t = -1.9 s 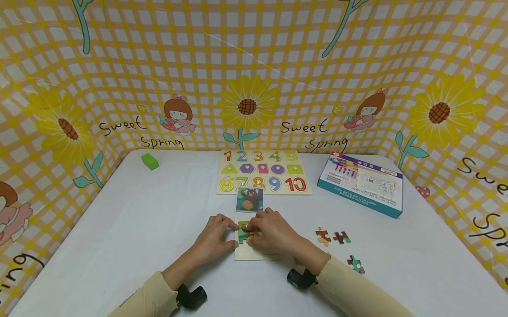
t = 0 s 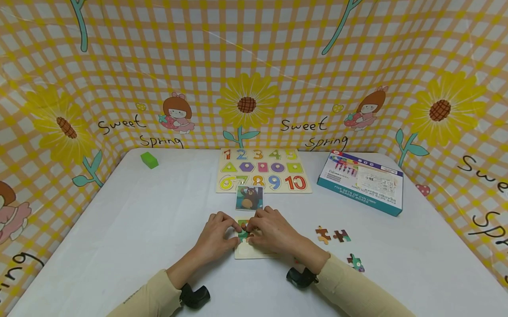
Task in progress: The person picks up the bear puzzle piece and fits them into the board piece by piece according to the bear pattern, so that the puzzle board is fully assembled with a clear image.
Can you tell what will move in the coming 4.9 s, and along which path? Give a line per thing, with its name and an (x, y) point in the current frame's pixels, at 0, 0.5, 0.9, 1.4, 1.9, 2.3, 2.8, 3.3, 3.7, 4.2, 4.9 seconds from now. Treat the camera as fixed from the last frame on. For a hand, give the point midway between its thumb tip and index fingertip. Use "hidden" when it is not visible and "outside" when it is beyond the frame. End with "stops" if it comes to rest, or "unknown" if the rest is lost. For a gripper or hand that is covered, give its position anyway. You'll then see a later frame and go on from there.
brown and orange bear-body jigsaw piece: (322, 233) (322, 233) (322, 233) (322, 233) (322, 233) (322, 233) (322, 234) (322, 234) (322, 234) (322, 233) (300, 229)
right hand: (262, 236) (262, 236) (262, 235) (281, 228) (315, 225) (331, 229) (338, 233) (338, 233) (338, 233) (338, 233) (317, 228)

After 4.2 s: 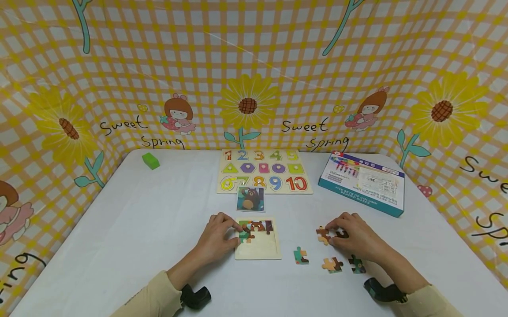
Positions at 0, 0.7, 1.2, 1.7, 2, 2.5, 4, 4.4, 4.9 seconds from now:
brown and orange bear-body jigsaw piece: (323, 234) (301, 230) (274, 231) (261, 235) (258, 235) stops
right hand: (339, 233) (318, 229) (292, 231) (279, 235) (276, 235) stops

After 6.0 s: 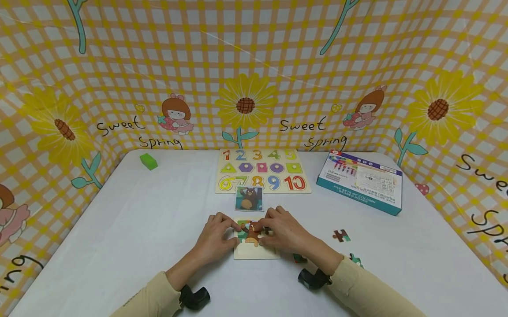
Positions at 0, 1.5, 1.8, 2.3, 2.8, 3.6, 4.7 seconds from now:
right hand: (271, 236) (349, 234) (355, 236) (356, 235) (356, 235) (356, 234) (351, 231)

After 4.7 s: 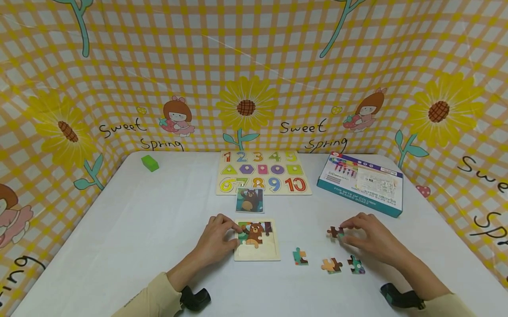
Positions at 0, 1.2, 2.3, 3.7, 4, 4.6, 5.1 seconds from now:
dark brown and mint jigsaw edge piece: (336, 232) (271, 236) stops
right hand: (351, 233) (290, 235) (286, 236) (285, 237) (284, 236) (278, 236) (278, 237)

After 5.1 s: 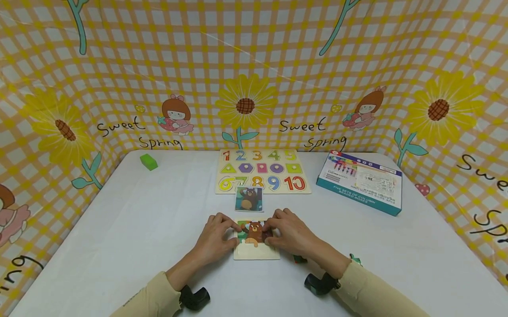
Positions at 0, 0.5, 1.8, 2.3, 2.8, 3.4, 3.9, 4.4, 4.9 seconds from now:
left hand: (253, 235) (253, 235) (253, 236) (250, 244) stops
right hand: (277, 236) (278, 236) (283, 236) (283, 235) (283, 235) (297, 237) (315, 253) (317, 257) (316, 257)

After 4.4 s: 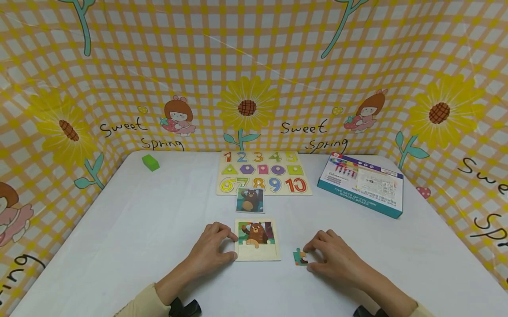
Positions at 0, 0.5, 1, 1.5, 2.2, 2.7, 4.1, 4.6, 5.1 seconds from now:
teal and orange jigsaw corner piece: (300, 257) (300, 257) (300, 257) (288, 253) (249, 248) stops
right hand: (318, 259) (317, 259) (317, 258) (306, 253) (269, 247) (265, 248) stops

